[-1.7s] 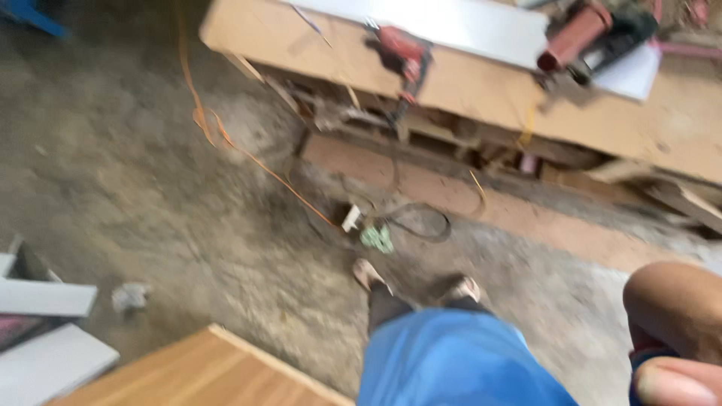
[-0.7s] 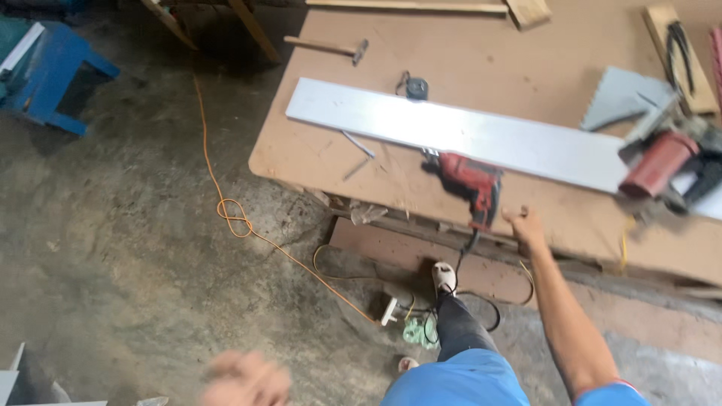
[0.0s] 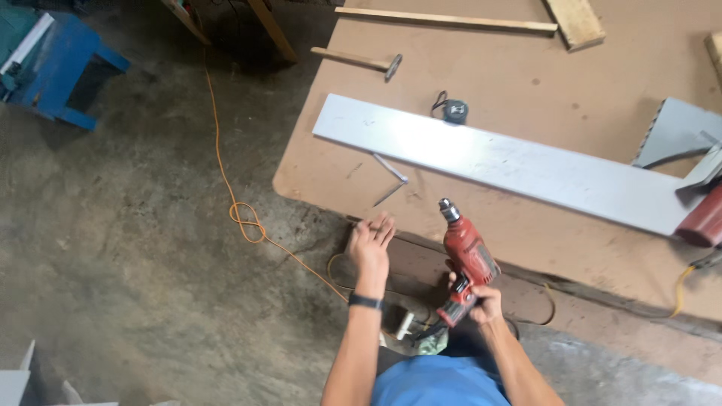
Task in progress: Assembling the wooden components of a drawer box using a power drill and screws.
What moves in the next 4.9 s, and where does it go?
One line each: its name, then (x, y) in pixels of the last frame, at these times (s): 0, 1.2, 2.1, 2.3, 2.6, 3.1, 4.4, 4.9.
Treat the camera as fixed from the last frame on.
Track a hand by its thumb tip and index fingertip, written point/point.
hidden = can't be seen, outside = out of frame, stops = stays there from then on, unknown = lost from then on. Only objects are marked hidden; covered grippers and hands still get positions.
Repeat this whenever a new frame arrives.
red corded power drill: (468, 255) (279, 339) (233, 369) (239, 367) (239, 360) (268, 308) (292, 183) (258, 181)
short brownish driver bit: (376, 229) (215, 290) (185, 318) (180, 295) (195, 289) hidden (282, 186) (275, 186)
left hand: (361, 223)/(369, 223) (174, 282)/(210, 285) (151, 307)/(187, 313) (180, 291)/(205, 296) (195, 280)/(216, 298) (246, 226)/(260, 245) (301, 187)/(307, 196) (301, 187)/(309, 200)
right hand: (469, 286)/(457, 268) (317, 366)/(298, 332) (299, 391)/(273, 355) (290, 402)/(272, 355) (272, 401)/(267, 363) (280, 360)/(283, 324) (315, 222)/(331, 193) (303, 209)/(297, 178)

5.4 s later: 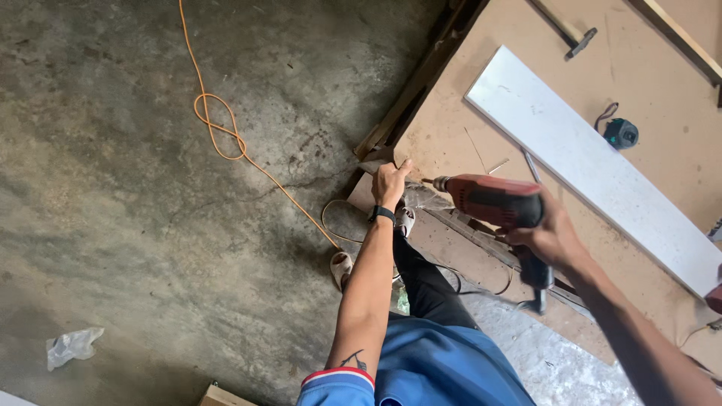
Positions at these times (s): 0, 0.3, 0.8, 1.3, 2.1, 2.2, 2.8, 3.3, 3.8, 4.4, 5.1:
red corded power drill: (499, 204) (501, 209) (505, 208) (517, 239) (515, 213) (513, 214) (508, 210) (492, 192) (467, 184) (455, 186) (449, 189)
short brownish driver bit: (428, 180) (431, 175) (444, 174) (448, 176) (440, 179) (437, 182) (434, 179) (433, 180) hidden hidden hidden
left hand: (411, 161)/(403, 175) (410, 161)/(403, 175) (422, 154)/(446, 161) (440, 157)/(457, 177) (408, 160)/(400, 156) (407, 160)/(399, 155) (407, 160)/(404, 156) (405, 160)/(398, 158) (451, 154)/(472, 167) (440, 149)/(454, 172) (442, 169)/(452, 170)
right hand: (497, 246)/(508, 202) (493, 249)/(511, 209) (495, 248)/(513, 213) (508, 282)/(519, 258) (503, 255)/(520, 222) (502, 252)/(518, 219) (499, 250)/(515, 215) (482, 227)/(496, 182) (474, 228)/(471, 178) (474, 218)/(467, 178) (468, 227)/(469, 180)

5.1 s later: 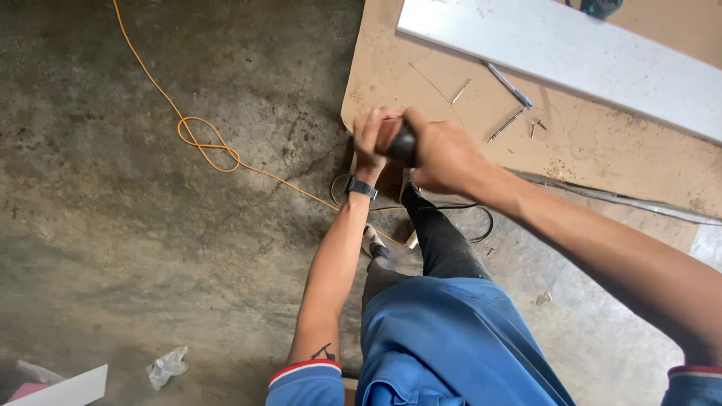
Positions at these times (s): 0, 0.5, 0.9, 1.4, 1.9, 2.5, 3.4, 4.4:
red corded power drill: (397, 140) (415, 120) (379, 107) (390, 135) (673, 218) (667, 223) (671, 218) (678, 211)
short brownish driver bit: hidden hidden hidden hidden (595, 178) (579, 174) (582, 173) (574, 174)
left hand: (389, 119)/(402, 117) (390, 93)/(410, 113) (378, 88)/(395, 110) (409, 108)/(408, 104) (662, 167)/(632, 195) (653, 174)/(644, 194) (642, 171)/(641, 191) (646, 164)/(626, 187)
right hand: (419, 175)/(406, 124) (430, 150)/(427, 103) (389, 135)/(390, 88) (417, 173)/(412, 116) (669, 254)/(682, 213) (660, 256)/(672, 216) (678, 252)/(679, 209) (674, 247)/(683, 202)

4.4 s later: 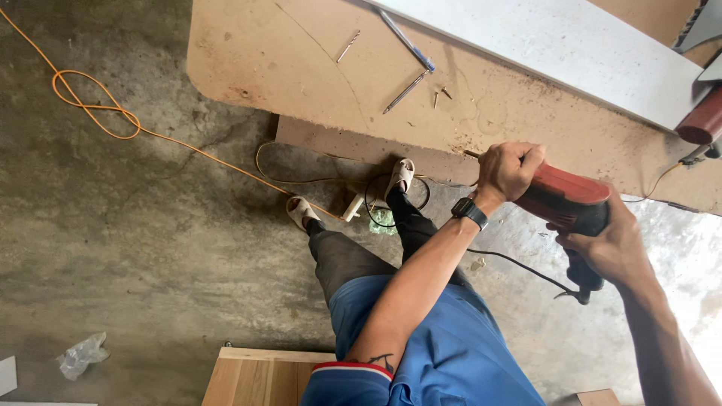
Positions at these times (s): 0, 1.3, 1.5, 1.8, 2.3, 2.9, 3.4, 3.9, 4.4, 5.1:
red corded power drill: (566, 201) (570, 196) (571, 198) (569, 197) (570, 193) (567, 185) (553, 190) (553, 201) (570, 194) (532, 216)
left hand: (539, 146)/(521, 172) (544, 139)/(525, 169) (543, 142)/(526, 170) (540, 144)/(524, 171) (538, 139)/(523, 168) (530, 134)/(537, 161) (520, 138)/(535, 161) (528, 154)/(533, 175) (548, 143)/(529, 168) (541, 169)/(526, 187)
right hand: (558, 239)/(573, 191) (566, 235)/(579, 189) (571, 238)/(580, 192) (563, 232)/(577, 187) (571, 232)/(579, 181) (571, 226)/(579, 169) (562, 229)/(569, 175) (555, 238)/(572, 191) (567, 224)/(581, 188) (520, 253)/(544, 219)

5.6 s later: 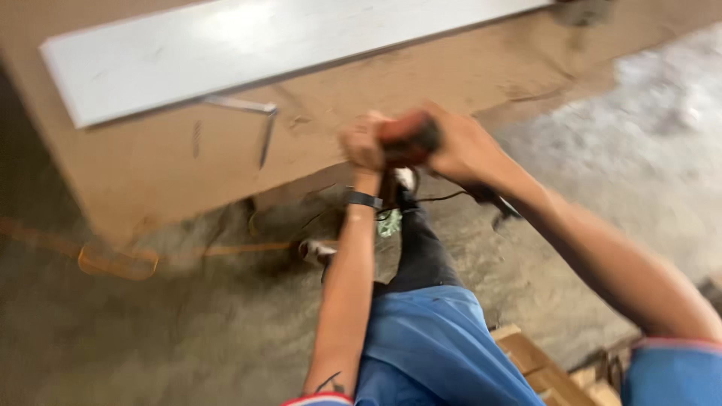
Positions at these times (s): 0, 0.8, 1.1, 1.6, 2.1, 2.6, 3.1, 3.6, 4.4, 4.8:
red corded power drill: (408, 138) (629, 111) (701, 102) (663, 77) (650, 61) (645, 60) (634, 65) (608, 69) (594, 61) (579, 85)
short brownish driver bit: hidden (527, 71) (597, 73) (569, 88) (562, 89) (562, 91) (563, 96) hidden hidden hidden
left hand: (379, 115)/(390, 127) (383, 169)/(354, 141) (508, 164)/(505, 146) (480, 100)/(484, 104) (477, 99)/(485, 107) (477, 99)/(485, 120) (478, 99)/(484, 121) (587, 49)/(609, 72) (570, 43)/(595, 65) (561, 91)/(553, 72)
right hand: (423, 174)/(413, 120) (638, 148)/(629, 116) (705, 133)/(690, 117) (674, 108)/(681, 65) (674, 87)/(661, 44) (678, 81)/(656, 35) (679, 81)/(642, 39) (645, 88)/(603, 59) (635, 78)/(596, 52) (625, 99)/(586, 72)

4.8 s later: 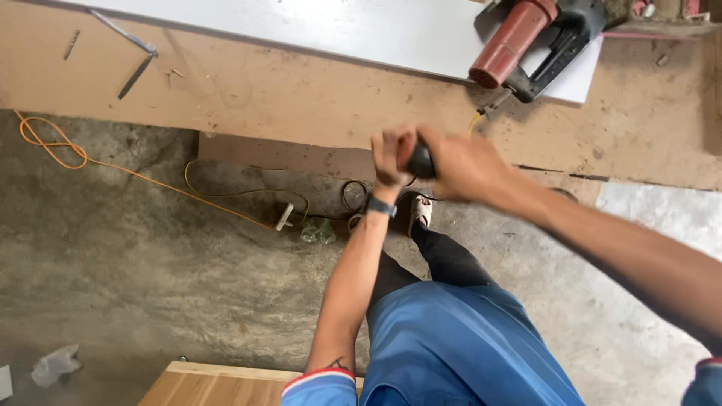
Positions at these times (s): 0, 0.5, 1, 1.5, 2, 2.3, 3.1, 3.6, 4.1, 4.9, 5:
red corded power drill: (417, 156) (421, 175) (471, 166) (454, 147) (462, 242) (396, 291) (310, 394) (343, 345) (367, 257) (348, 133) (339, 126)
short brownish driver bit: hidden hidden hidden hidden hidden hidden (200, 263) (231, 211) (233, 157) (237, 73) (237, 73)
long gray metal bit: (134, 77) (134, 77) (134, 77) (134, 77) (134, 77) (134, 77) (134, 77) (134, 77) (134, 77) (134, 77) (141, 64)
left hand: (401, 154)/(414, 136) (400, 147)/(424, 157) (458, 131)/(452, 157) (432, 120)/(443, 136) (355, 218)/(376, 201) (296, 252)/(313, 264) (201, 345)/(220, 361) (246, 266)/(259, 295) (273, 158)/(296, 187) (171, 90)/(164, 80) (159, 81)/(153, 86)
right hand: (442, 187)/(422, 145) (443, 212)/(427, 159) (485, 203)/(479, 149) (465, 173)/(471, 134) (460, 279)/(458, 247) (422, 327)/(399, 298) outside/(306, 394) (355, 396)/(335, 349) (378, 307)/(358, 267) (351, 182)/(346, 140) (347, 180)/(336, 144)

